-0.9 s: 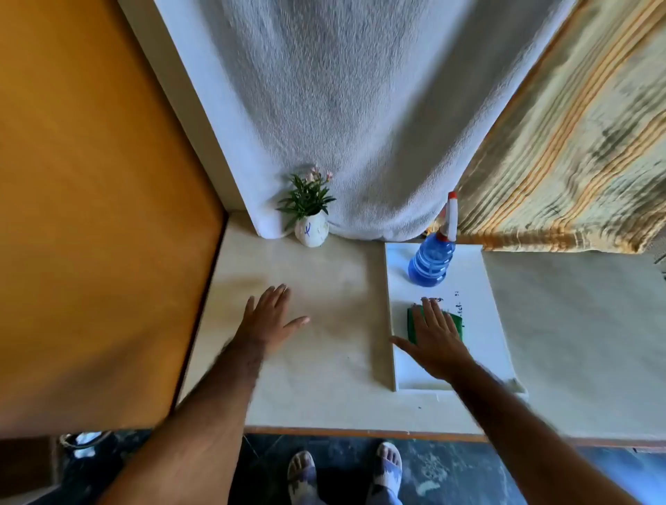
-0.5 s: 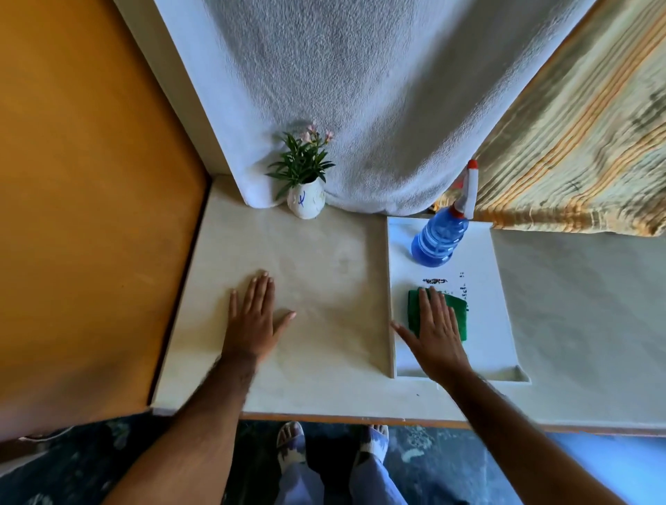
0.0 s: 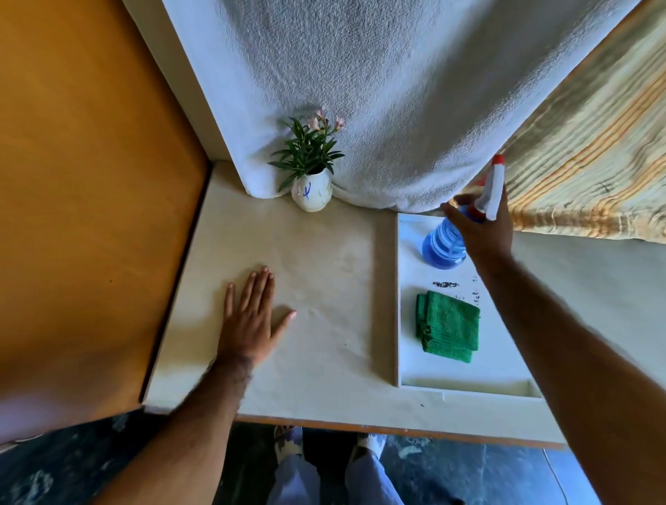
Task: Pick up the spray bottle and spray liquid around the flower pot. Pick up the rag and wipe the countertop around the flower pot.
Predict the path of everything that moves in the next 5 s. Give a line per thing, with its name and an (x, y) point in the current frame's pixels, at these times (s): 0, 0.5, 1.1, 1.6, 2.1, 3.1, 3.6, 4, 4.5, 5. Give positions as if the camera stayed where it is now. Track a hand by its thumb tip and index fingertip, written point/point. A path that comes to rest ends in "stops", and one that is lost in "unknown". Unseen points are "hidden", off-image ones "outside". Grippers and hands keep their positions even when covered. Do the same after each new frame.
blue spray bottle: (460, 230) (406, 231) (345, 273) (348, 276) (394, 220) (446, 230) stops
folded green rag: (448, 326) (448, 326) (448, 326) (448, 326) (448, 326) (448, 326) (444, 322) (437, 315) (303, 215) (299, 209)
right hand: (445, 210)/(475, 187) (381, 197)/(388, 181) (303, 222)/(322, 233) (312, 220)/(326, 231) (391, 181)/(392, 166) (428, 200)/(458, 187) (423, 353)/(435, 307) (451, 340)/(436, 300) (314, 223)/(299, 206) (313, 217)/(296, 206)

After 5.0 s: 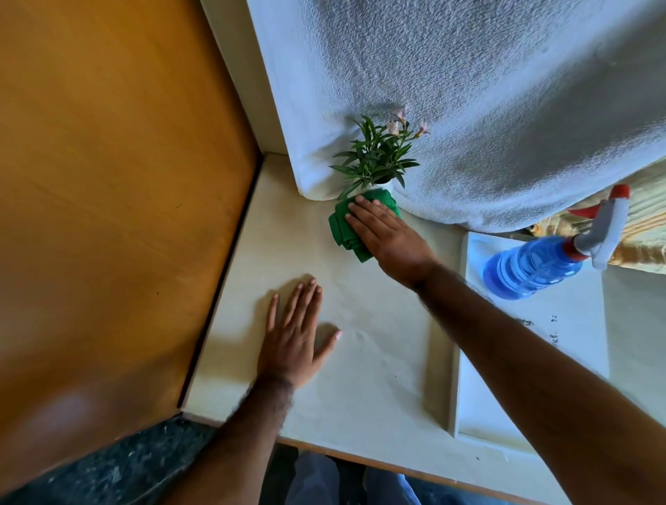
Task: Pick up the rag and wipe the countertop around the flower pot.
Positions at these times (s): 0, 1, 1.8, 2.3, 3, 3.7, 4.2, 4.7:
folded green rag: (361, 223) (351, 231) (352, 220) (348, 239) (346, 237) (349, 237) (460, 300) (513, 366)
right hand: (375, 232)/(355, 217) (376, 242)/(341, 228) (367, 231)/(344, 223) (375, 249)/(341, 231) (372, 250)/(341, 231) (375, 243)/(357, 241) (477, 319)/(456, 276) (505, 388)/(504, 340)

